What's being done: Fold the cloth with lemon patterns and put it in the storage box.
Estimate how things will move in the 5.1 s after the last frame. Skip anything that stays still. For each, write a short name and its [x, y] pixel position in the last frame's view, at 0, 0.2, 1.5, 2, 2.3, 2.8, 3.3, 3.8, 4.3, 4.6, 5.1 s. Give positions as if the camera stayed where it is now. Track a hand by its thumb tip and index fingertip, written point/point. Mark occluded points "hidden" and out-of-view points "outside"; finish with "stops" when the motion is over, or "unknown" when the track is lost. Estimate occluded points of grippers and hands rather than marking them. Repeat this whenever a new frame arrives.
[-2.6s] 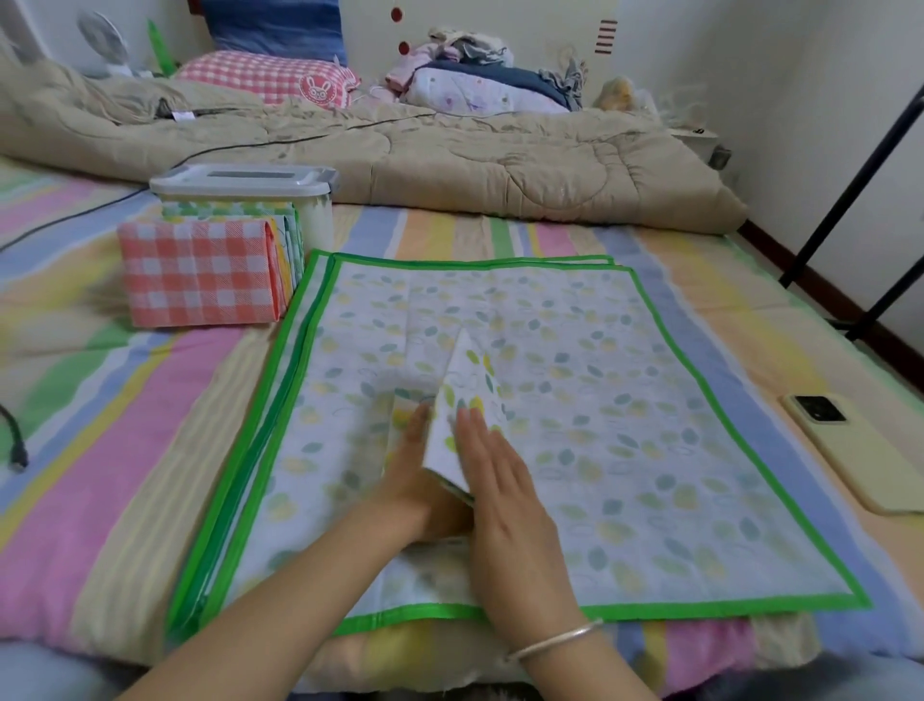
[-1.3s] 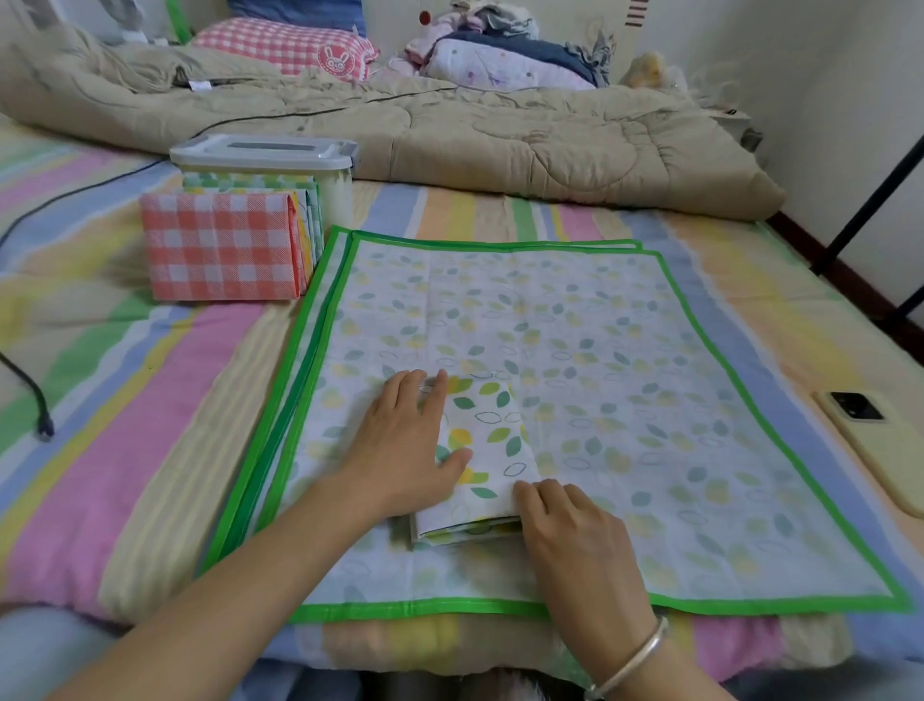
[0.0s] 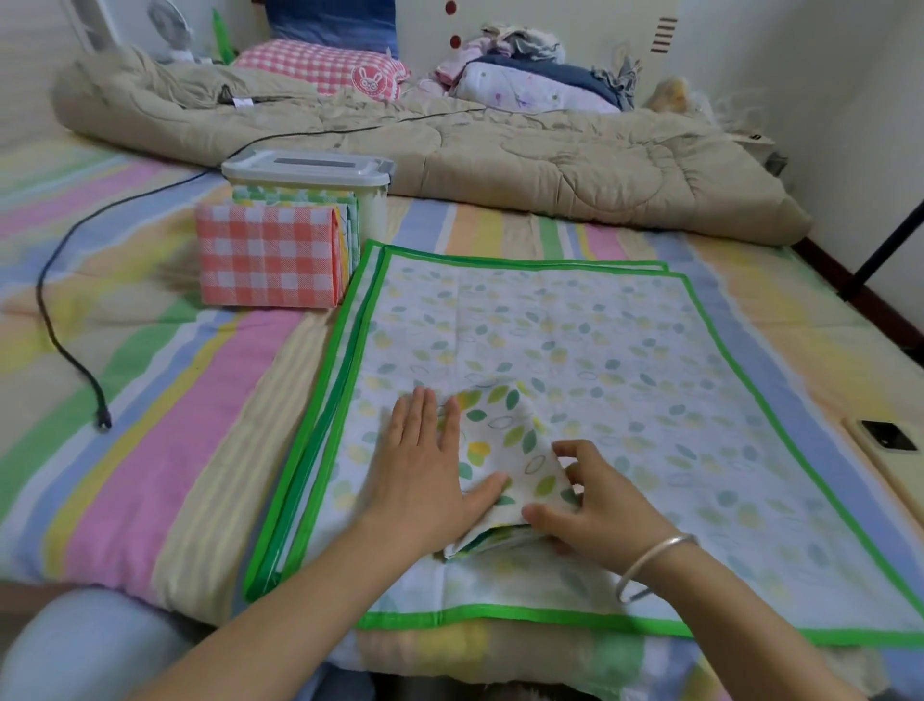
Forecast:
white lemon-patterned cloth: [501, 463] [468, 400] [257, 264] [251, 273] stops
white lemon-patterned cloth: [570, 419] [570, 419] [570, 419] [570, 419] [587, 429] [611, 441] [559, 395] [543, 382] [580, 365] [571, 387] [557, 413]
left hand: [506, 471]/[451, 387] [465, 396]/[399, 346] [256, 307]/[168, 260] [496, 509]/[500, 502] [534, 638]/[524, 528] [518, 563]/[489, 561] [496, 403]/[494, 395] [477, 412]/[477, 365] [479, 425]/[475, 372] [481, 428]/[473, 376] [432, 409]/[452, 393]
right hand: [520, 502]/[541, 454] [515, 437]/[504, 379] [300, 258]/[344, 229] [524, 546]/[535, 537] [585, 656]/[572, 578] [608, 532]/[635, 555] [556, 352]/[562, 357] [553, 348]/[557, 357] [506, 437]/[492, 392] [660, 431]/[661, 386] [661, 440]/[668, 407]

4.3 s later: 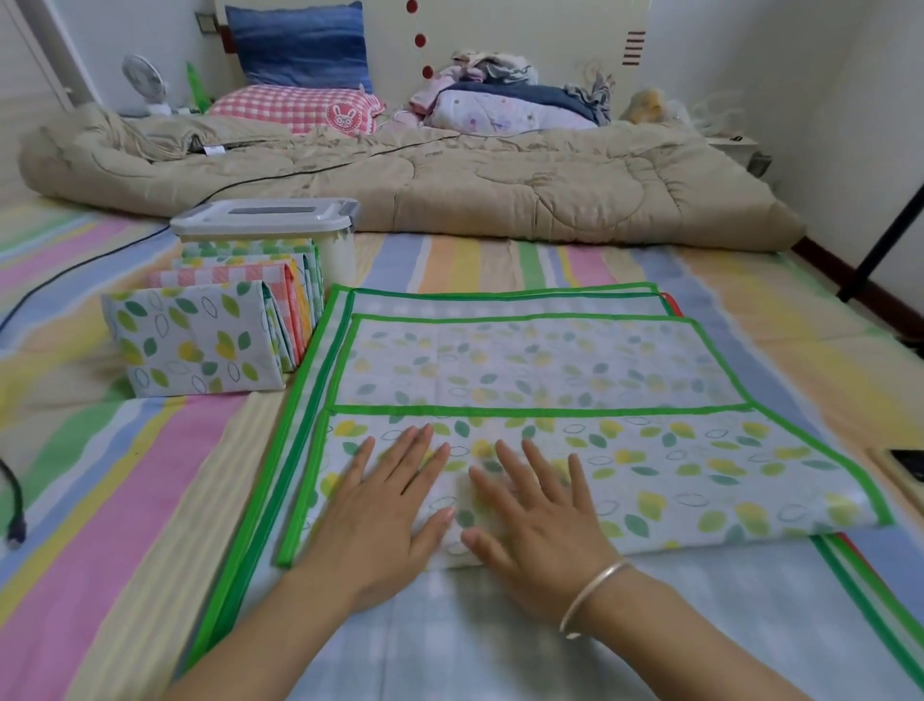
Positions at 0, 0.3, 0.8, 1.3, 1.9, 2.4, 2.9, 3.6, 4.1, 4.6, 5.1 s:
white lemon-patterned cloth: [556, 434] [540, 445] [521, 465] [520, 470] [499, 468] [517, 467] [535, 488] [537, 501] [537, 506] [520, 508] [523, 509]
left hand: [450, 504]/[447, 433] [452, 507]/[447, 437] [399, 482]/[423, 459] [521, 508]/[520, 459] [508, 535]/[510, 494] [505, 532]/[504, 490] [564, 612]/[528, 628] [485, 642]/[474, 621] [472, 531]/[442, 442] [404, 477]/[384, 432] [407, 496]/[374, 431]
right hand: [474, 529]/[468, 454] [661, 492]/[659, 430] [665, 498]/[669, 453] [666, 484]/[671, 467] [503, 388]/[493, 317] [556, 359]/[535, 341] [574, 574]/[568, 573] [572, 635]/[567, 634] [541, 580]/[572, 596] [532, 488]/[550, 434] [615, 478]/[658, 431]

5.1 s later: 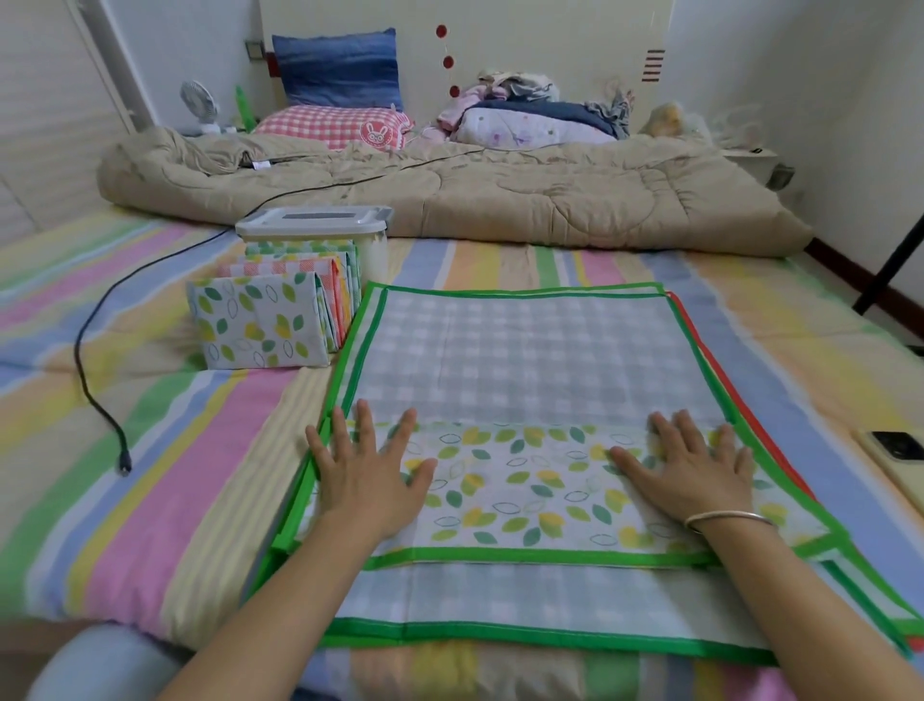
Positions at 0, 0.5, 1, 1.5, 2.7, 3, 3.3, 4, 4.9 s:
white lemon-patterned cloth: [534, 489] [548, 487] [483, 481] [507, 483] [488, 482] [434, 483] [440, 478] [440, 487] [436, 491]
left hand: [431, 453]/[405, 400] [518, 462]/[533, 418] [623, 504]/[591, 464] [631, 542]/[603, 470] [667, 500]/[638, 472] [516, 453]/[539, 464] [568, 493]/[561, 459] [591, 556]/[580, 491] [380, 419]/[374, 404]
right hand: [612, 446]/[655, 410] [612, 445]/[663, 406] [700, 434]/[699, 401] [709, 432]/[734, 428] [639, 402]/[650, 390] [557, 446]/[575, 426] [558, 450]/[556, 449] [564, 461]/[592, 406] [417, 522]/[424, 421]

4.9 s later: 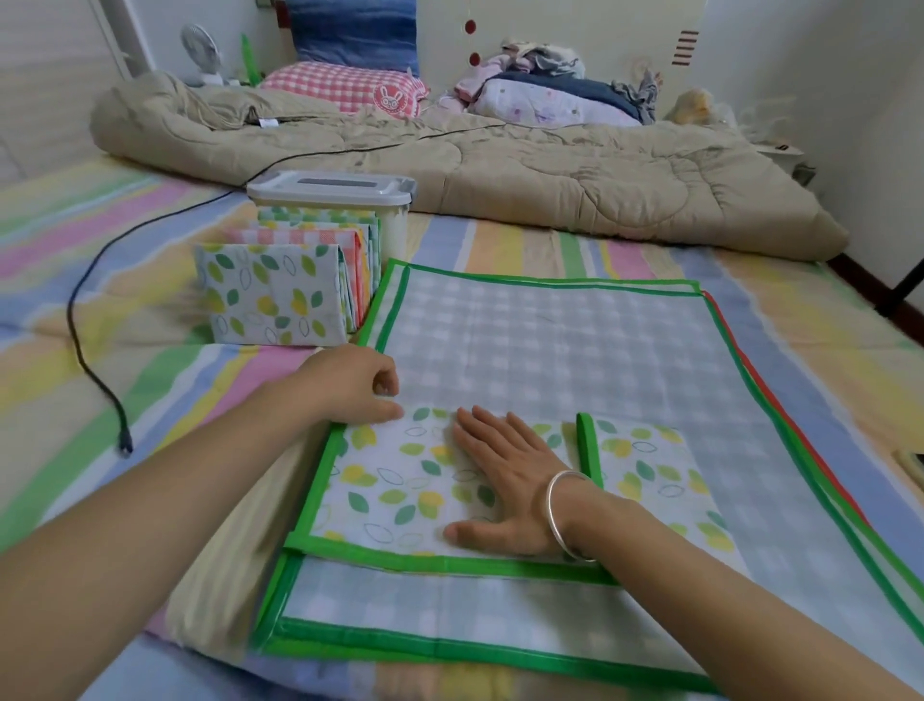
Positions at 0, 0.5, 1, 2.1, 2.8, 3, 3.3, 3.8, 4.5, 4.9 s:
white lemon-patterned cloth: [462, 491] [469, 490] [556, 473] [573, 506] [580, 507] [578, 509] [579, 508] [611, 491] [526, 461] [523, 473]
left hand: [403, 410]/[395, 392] [386, 417]/[353, 437] [439, 420]/[415, 449] [576, 526]/[562, 431] [592, 533]/[581, 444] [604, 547]/[596, 451] [586, 562]/[590, 458] [574, 515]/[588, 450] [563, 453]/[585, 480] [527, 465]/[534, 459]
right hand: [446, 527]/[452, 416] [449, 545]/[451, 422] [451, 574]/[451, 422] [557, 442]/[567, 417] [620, 499]/[598, 431] [597, 488]/[593, 453] [646, 463]/[661, 426] [623, 546]/[648, 472] [568, 572]/[527, 461] [549, 565]/[532, 453]

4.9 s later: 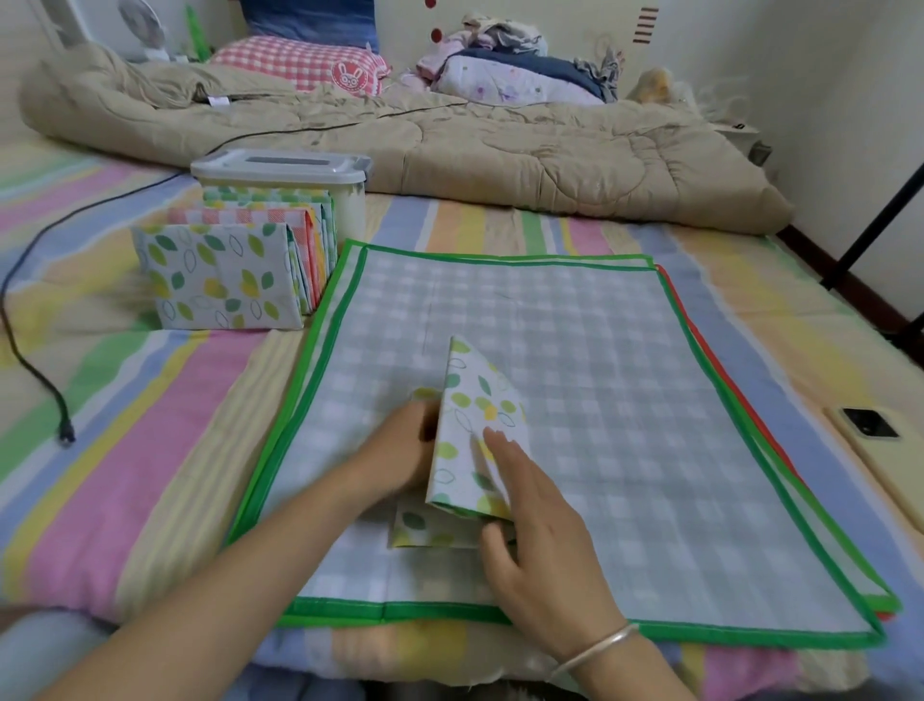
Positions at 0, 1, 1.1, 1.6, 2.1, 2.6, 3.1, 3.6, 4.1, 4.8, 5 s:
white lemon-patterned cloth: [474, 441] [458, 463] [456, 467] [464, 476] [456, 488] [466, 485] [467, 438] [303, 306] [233, 277] [212, 281] [212, 281]
left hand: [480, 435]/[487, 429] [438, 427]/[410, 372] [435, 434]/[405, 354] [449, 463]/[444, 396] [472, 562]/[462, 420] [470, 567]/[466, 419] [513, 493]/[439, 377] [304, 331]/[224, 288] [241, 306]/[146, 260] [214, 335]/[137, 277] [317, 400]/[323, 391]
right hand: [494, 524]/[480, 420] [509, 520]/[470, 467] [485, 521]/[463, 496] [502, 553]/[461, 516] [470, 447]/[473, 388] [516, 585]/[492, 447] [510, 452]/[517, 434] [363, 289]/[351, 281] [285, 257]/[299, 239] [265, 304]/[296, 251] [340, 399]/[340, 394]

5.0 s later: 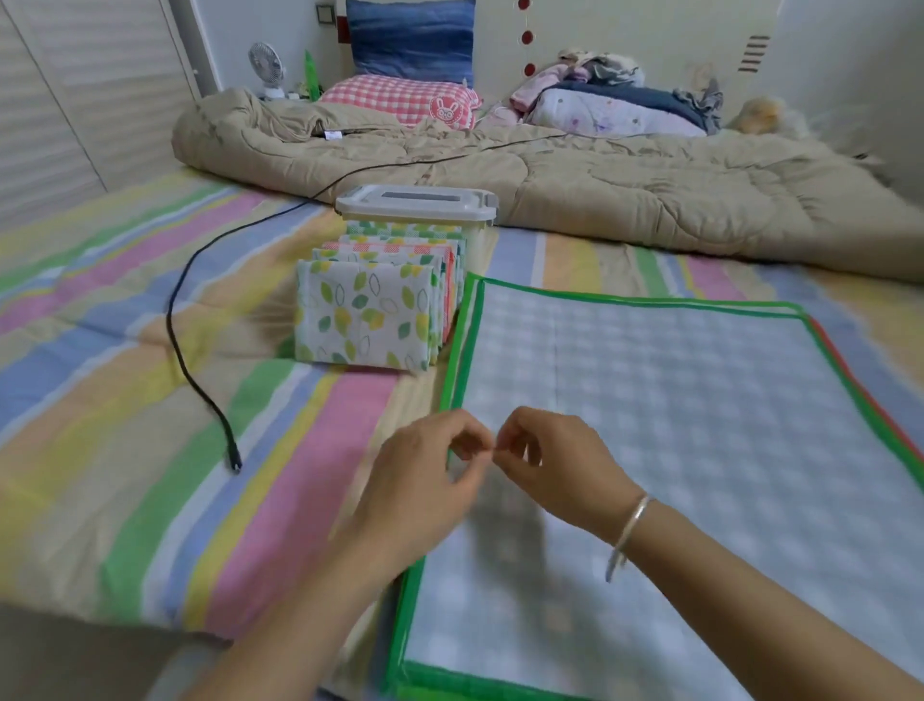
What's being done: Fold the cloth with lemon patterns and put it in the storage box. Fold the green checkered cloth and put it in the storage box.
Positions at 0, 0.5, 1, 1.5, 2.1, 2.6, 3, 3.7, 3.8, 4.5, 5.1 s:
green checkered cloth: [679, 463] [645, 450] [653, 450] [634, 454] [625, 461] [636, 451] [622, 444] [605, 468] [607, 467] [590, 464] [622, 473]
left hand: [479, 452]/[489, 444] outside/[637, 615] [651, 628]/[634, 656] [668, 455]/[661, 445] [631, 505]/[624, 438] [621, 505]/[601, 448] [629, 509]/[612, 442] [560, 495]/[564, 468] [549, 477]/[566, 467] [716, 547]/[704, 513] [714, 544]/[702, 513]
right hand: [496, 451]/[498, 446] outside/[732, 658] outside [741, 430]/[750, 439] [696, 418]/[697, 421] [664, 530]/[635, 500] [832, 538]/[828, 476] [863, 595]/[863, 516] [871, 595]/[861, 518] [696, 374]/[673, 323] [755, 346]/[739, 338]

